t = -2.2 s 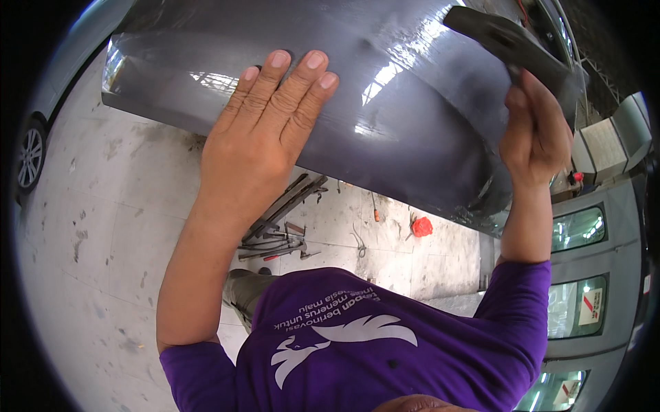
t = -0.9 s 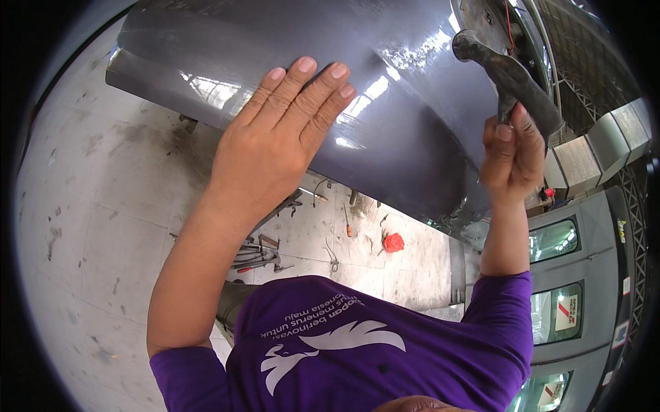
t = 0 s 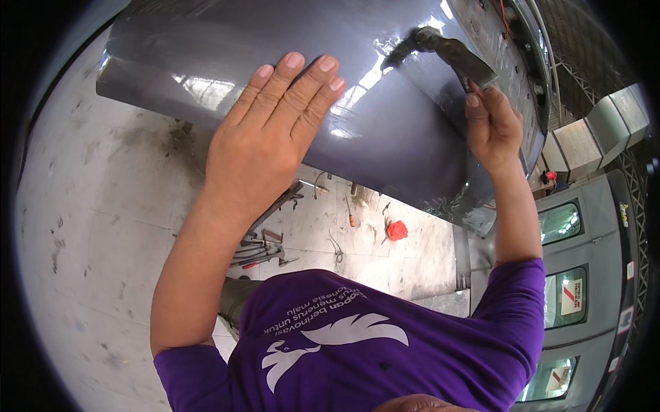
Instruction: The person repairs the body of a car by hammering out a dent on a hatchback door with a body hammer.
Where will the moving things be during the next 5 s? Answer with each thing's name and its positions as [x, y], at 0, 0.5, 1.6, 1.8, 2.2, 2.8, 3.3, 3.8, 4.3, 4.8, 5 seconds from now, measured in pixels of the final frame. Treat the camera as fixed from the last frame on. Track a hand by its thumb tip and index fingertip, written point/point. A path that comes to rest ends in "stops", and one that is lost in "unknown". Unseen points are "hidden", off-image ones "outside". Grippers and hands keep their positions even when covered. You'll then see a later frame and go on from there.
body hammer: [457, 57] [443, 41] [436, 39] [432, 38] [470, 68] [426, 35] [445, 57] [429, 42] [430, 43] [493, 205] [491, 217]
right hand: [480, 100]/[476, 82] [467, 84]/[464, 61] [465, 86]/[463, 53] [459, 82]/[456, 49] [465, 98]/[467, 67] [454, 79]/[448, 47] [466, 99]/[465, 70] [455, 88]/[455, 58] [460, 86]/[461, 54] [501, 228]/[483, 210] [488, 241]/[474, 219]

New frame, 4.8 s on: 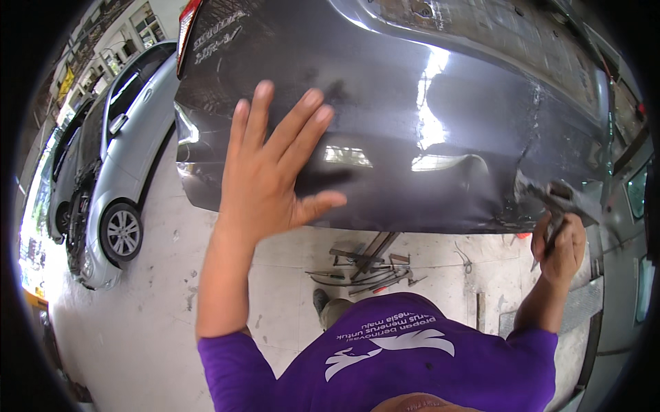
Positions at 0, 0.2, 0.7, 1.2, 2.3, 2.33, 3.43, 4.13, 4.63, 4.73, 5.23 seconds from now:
body hammer: [558, 202] [560, 216] [553, 228] [529, 219] [371, 80] [382, 79] [344, 89] [382, 86] [396, 93] [385, 110] [374, 96]
left hand: [345, 196]/[326, 107] [361, 173]/[371, 84] [313, 176]/[351, 97] [306, 170]/[353, 92] [236, 164]/[255, 91] [235, 164]/[254, 91] [231, 137]/[227, 87] [227, 148]/[212, 97] [226, 179]/[208, 138] [229, 184]/[212, 140] [224, 181]/[208, 140]
right hand: [568, 231]/[549, 210] [557, 250]/[543, 222] [545, 259]/[535, 232] [517, 253]/[510, 233] [382, 120]/[386, 95] [384, 118]/[389, 92] [350, 116]/[359, 88] [384, 126]/[398, 103] [393, 122]/[399, 98] [400, 135]/[398, 113] [383, 121]/[383, 101]

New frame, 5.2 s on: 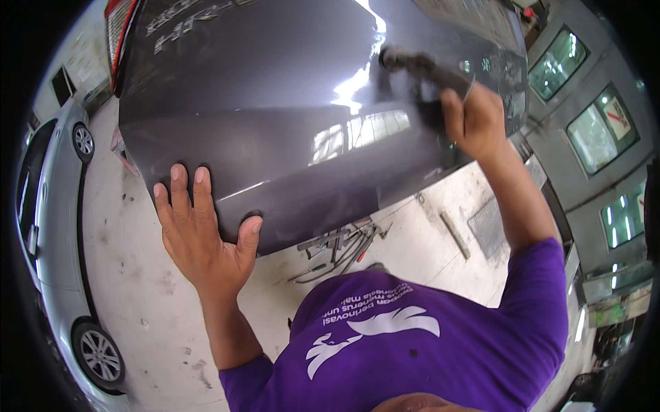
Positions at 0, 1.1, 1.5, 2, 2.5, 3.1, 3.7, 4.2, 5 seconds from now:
body hammer: [427, 68] [412, 41] [418, 69] [429, 59] [444, 60] [462, 58] [469, 56] [415, 72] [414, 55]
left hand: [255, 213]/[202, 169] [247, 211]/[192, 170] [250, 209]/[198, 168] [253, 211]/[196, 169] [257, 214]/[198, 169] [250, 213]/[190, 172] [236, 211]/[184, 174] [254, 214]/[195, 176] [245, 217]/[188, 183]
right hand: [443, 88]/[439, 72] [432, 71]/[439, 52] [434, 94]/[435, 78] [442, 85]/[439, 72] [462, 80]/[456, 62] [474, 85]/[469, 71] [478, 79]/[473, 69] [432, 91]/[438, 83] [434, 81]/[443, 76]

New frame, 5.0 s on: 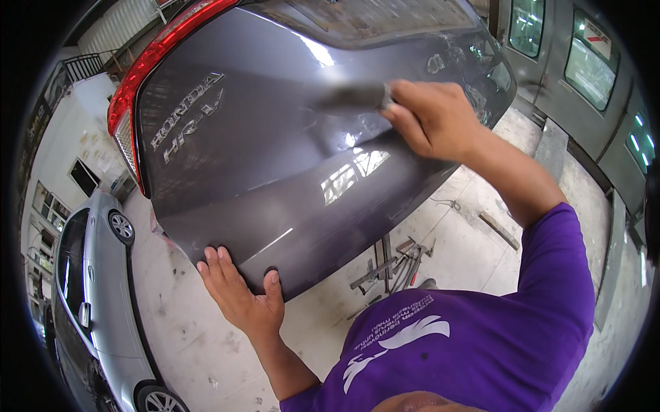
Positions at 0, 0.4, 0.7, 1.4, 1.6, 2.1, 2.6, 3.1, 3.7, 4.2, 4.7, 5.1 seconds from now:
body hammer: [358, 97] [362, 94] [358, 94] [378, 93] [396, 96] [428, 60] [402, 59] [380, 72] [483, 197] [487, 250] [487, 281] [483, 192]
left hand: [272, 268]/[223, 250] [272, 265]/[224, 246] [270, 267]/[221, 250] [272, 264]/[223, 246] [274, 267]/[224, 250] [271, 268]/[223, 250] [269, 268]/[220, 250] [268, 268]/[223, 249] [306, 235]/[238, 210] [392, 132]/[304, 109] [413, 146]/[336, 114] [385, 138]/[302, 104]
right hand: [381, 113]/[393, 102] [388, 108]/[404, 102] [385, 106]/[401, 99] [396, 102]/[397, 100] [404, 95]/[405, 95] [428, 89]/[429, 86] [417, 87]/[414, 84] [402, 91]/[416, 91] [486, 209]/[492, 218] [497, 304]/[502, 313] [492, 283]/[496, 293] [493, 202]/[489, 212]

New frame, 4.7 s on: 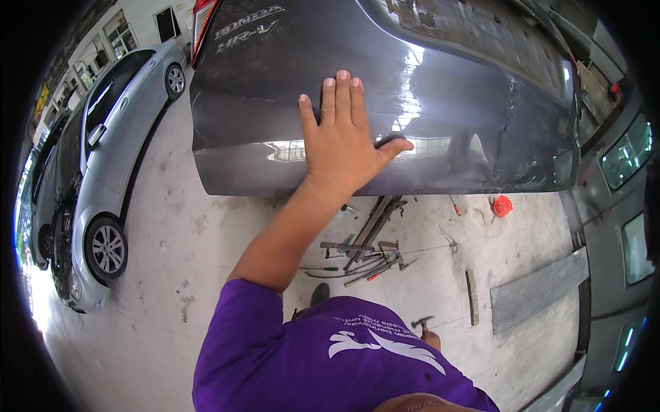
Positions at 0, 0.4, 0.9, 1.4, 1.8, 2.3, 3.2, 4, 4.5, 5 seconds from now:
body hammer: [423, 323] [459, 237] [454, 121] [388, 99] [373, 98] [371, 100] [399, 84] [423, 109] [433, 229] [495, 238]
left hand: [407, 144]/[353, 80] [385, 122]/[331, 59] [390, 167]/[369, 95] [325, 160]/[289, 100] [327, 159]/[292, 98] [322, 156]/[288, 97] [318, 155]/[287, 97] [315, 151]/[286, 95] [398, 154]/[396, 93] [289, 124]/[270, 78]
right hand: [425, 328]/[422, 339] [460, 251]/[453, 258] [460, 148]/[452, 147] [411, 117]/[417, 110] [391, 118]/[398, 117] [390, 116]/[400, 121] [425, 110]/[425, 113] [438, 132]/[441, 140] [443, 245]/[425, 254] [492, 260]/[476, 241]

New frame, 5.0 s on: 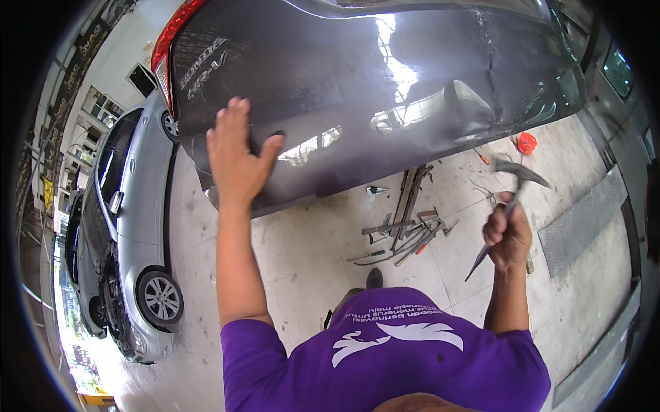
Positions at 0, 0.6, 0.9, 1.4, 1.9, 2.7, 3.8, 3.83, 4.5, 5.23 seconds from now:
body hammer: [519, 183] [518, 222] [501, 213] [451, 161] [377, 130] [375, 128] [398, 106] [412, 111] [397, 100] [414, 103]
left hand: [280, 136]/[245, 102] [232, 155]/[206, 118] [226, 157]/[206, 120] [223, 155]/[206, 121] [224, 161]/[211, 126] [223, 161]/[210, 126] stops
right hand: [523, 207]/[501, 192] [513, 237]/[505, 221] [481, 239]/[482, 213] [412, 220]/[438, 196] [349, 197]/[354, 174] [343, 192]/[354, 172] [372, 178]/[384, 153] [372, 180]/[385, 157] [387, 169]/[395, 145] [406, 169]/[415, 146]

